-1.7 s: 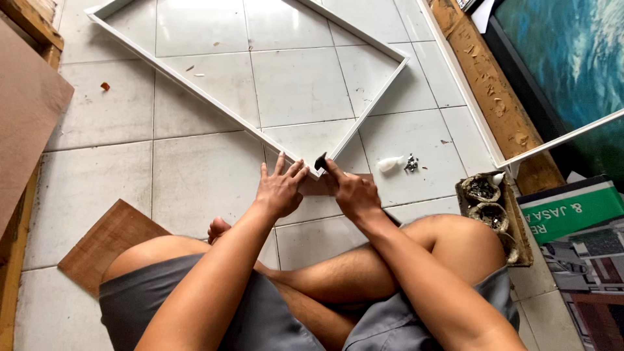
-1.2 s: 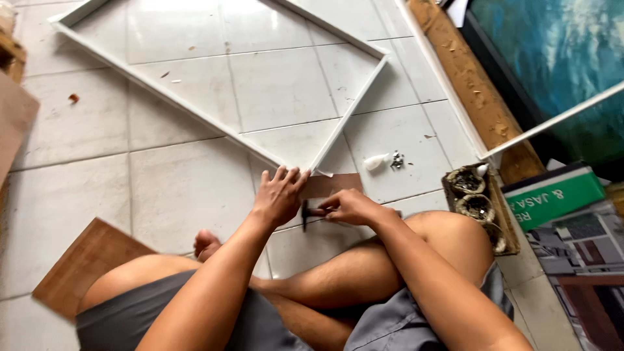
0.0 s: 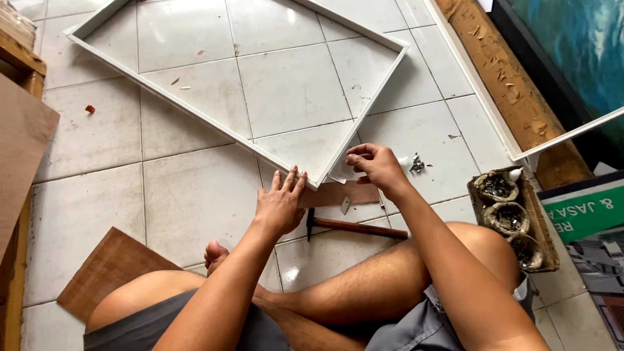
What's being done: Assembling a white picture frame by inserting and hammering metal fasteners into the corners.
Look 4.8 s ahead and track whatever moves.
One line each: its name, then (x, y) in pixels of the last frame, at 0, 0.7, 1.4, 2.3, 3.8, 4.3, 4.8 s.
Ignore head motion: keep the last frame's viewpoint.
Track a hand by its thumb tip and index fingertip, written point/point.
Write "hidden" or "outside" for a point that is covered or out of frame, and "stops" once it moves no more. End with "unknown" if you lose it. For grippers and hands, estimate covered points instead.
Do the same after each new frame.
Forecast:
small hammer with wooden handle: (351, 227) (351, 227) (351, 227) (351, 227) (350, 196) (355, 200) (353, 203)
right hand: (348, 156)/(349, 154) (355, 151)/(353, 150) (319, 179)/(316, 175) (318, 179)/(312, 166) (329, 185)/(325, 171) (338, 190)/(317, 173) (334, 191)/(317, 178)

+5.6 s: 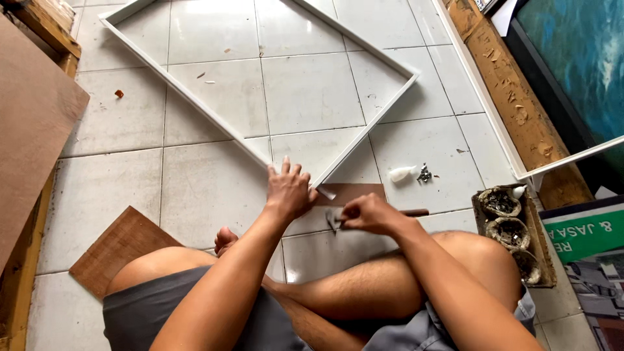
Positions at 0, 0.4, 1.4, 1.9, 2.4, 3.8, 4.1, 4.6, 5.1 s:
white rectangular picture frame: (258, 63) (266, 57) (312, 57) (309, 51) (305, 58) (306, 65) stops
small hammer with wooden handle: (375, 216) (355, 238) stops
left hand: (311, 191)/(306, 181) (304, 195)/(319, 175) (290, 153)/(255, 145) (310, 198)/(311, 169) (316, 202)/(314, 173) (308, 212)/(309, 176) stops
right hand: (344, 225)/(342, 222) (354, 165)/(354, 166) (355, 163)/(353, 169) (374, 160)/(371, 158) (423, 183)/(420, 172) (324, 174)/(323, 171) (324, 179)/(318, 172) (326, 179)/(318, 156) (325, 179)/(320, 157)

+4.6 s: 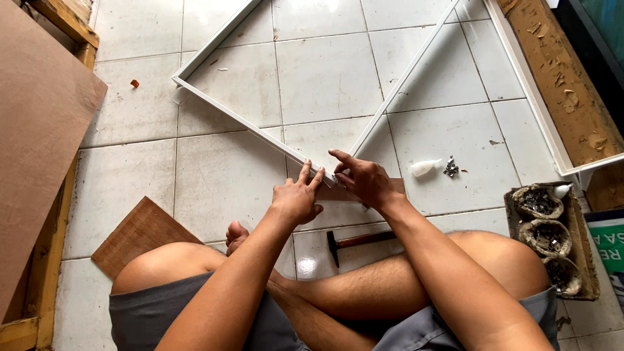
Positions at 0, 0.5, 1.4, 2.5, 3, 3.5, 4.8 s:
small hammer with wooden handle: (364, 239) (364, 239) (372, 200) (376, 208) (374, 211) (375, 211) (378, 226)
left hand: (321, 209)/(321, 171) (321, 210)/(321, 170) (312, 205)/(322, 172) (307, 209)/(324, 174) (309, 213)/(324, 175) (308, 212)/(322, 175) (340, 209)/(350, 186)
right hand: (339, 173)/(331, 149) (339, 174)/(334, 150) (354, 186)/(352, 176) (352, 185)/(345, 166) (352, 189)/(343, 170) (353, 185)/(345, 170) (450, 174)/(448, 169)

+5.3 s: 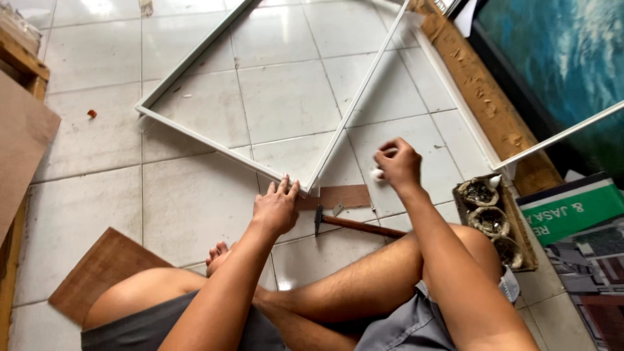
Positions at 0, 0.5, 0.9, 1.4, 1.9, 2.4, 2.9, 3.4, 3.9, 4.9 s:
small hammer with wooden handle: (358, 226) (358, 226) (358, 226) (358, 226) (358, 226) (358, 226) (358, 226) (358, 226) (358, 226) (340, 197)
right hand: (378, 155)/(381, 149) (314, 178)/(308, 172) (310, 185)/(300, 180) (309, 184)/(301, 164) (310, 183)/(300, 167) (310, 184)/(304, 163) (310, 184)/(302, 164) (309, 185)/(302, 165) (314, 182)/(310, 161) (320, 186)/(315, 168)

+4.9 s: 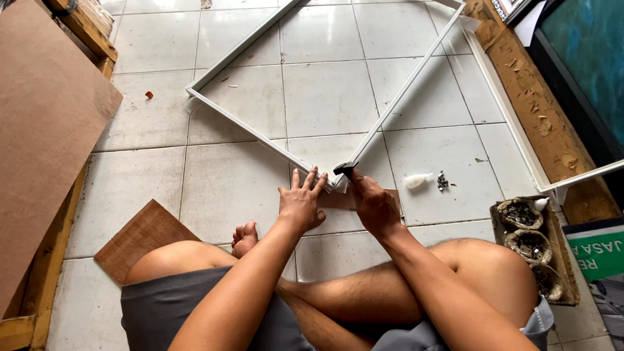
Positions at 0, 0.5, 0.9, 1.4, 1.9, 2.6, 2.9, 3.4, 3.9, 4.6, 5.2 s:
white rectangular picture frame: (326, 62) (327, 64) (326, 62) (324, 62) (321, 61) (321, 58) (327, 52) (346, 42) (486, 7) outside outside
small hammer with wooden handle: (371, 198) (372, 206) (371, 201) (369, 205) (372, 207) (373, 233) (366, 233) stops
left hand: (320, 216)/(325, 176) (321, 219)/(326, 178) (321, 217)/(326, 176) (321, 218)/(326, 177) (321, 217)/(325, 176) (314, 201)/(322, 168) (299, 167)/(278, 159) (304, 140)/(292, 140) (464, 166)/(449, 164) outside outside
right hand: (351, 185)/(348, 167) (356, 193)/(338, 170) (350, 188)/(343, 166) (348, 192)/(342, 173) (353, 192)/(339, 171) (339, 241)/(341, 233) (328, 194)/(335, 174) (366, 186)/(367, 180) (466, 225)/(457, 208) (610, 164)/outside outside

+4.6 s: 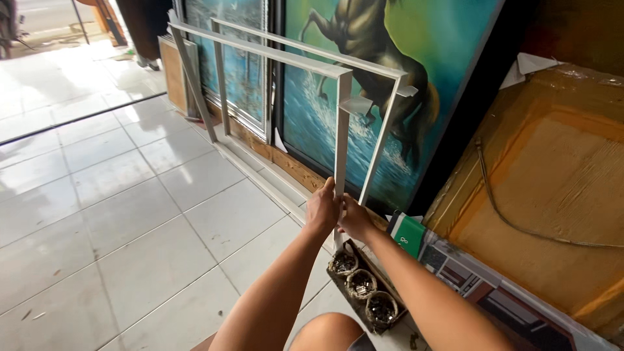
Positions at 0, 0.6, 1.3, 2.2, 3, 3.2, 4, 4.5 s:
white rectangular picture frame: (268, 127) (297, 116) (296, 153) stops
small white glue bottle: (256, 291) (256, 291) (256, 291) (260, 277) (336, 266) (351, 276) (296, 271) (297, 268)
bunch of small metal fasteners: hidden hidden hidden (282, 275) (366, 271) (374, 290) hidden hidden
left hand: (339, 199)/(336, 190) (360, 197)/(359, 189) (243, 301)/(235, 284) (261, 280)/(258, 273) (342, 266)/(339, 258) (356, 280)/(357, 269) (300, 270)/(296, 263) (301, 268)/(297, 261)
right hand: (332, 217)/(338, 196) (354, 201)/(356, 198) (246, 267)/(250, 267) (278, 272)/(278, 272) (359, 261)/(372, 272) (367, 287)/(379, 292) (324, 259)/(328, 265) (317, 278)/(319, 281)

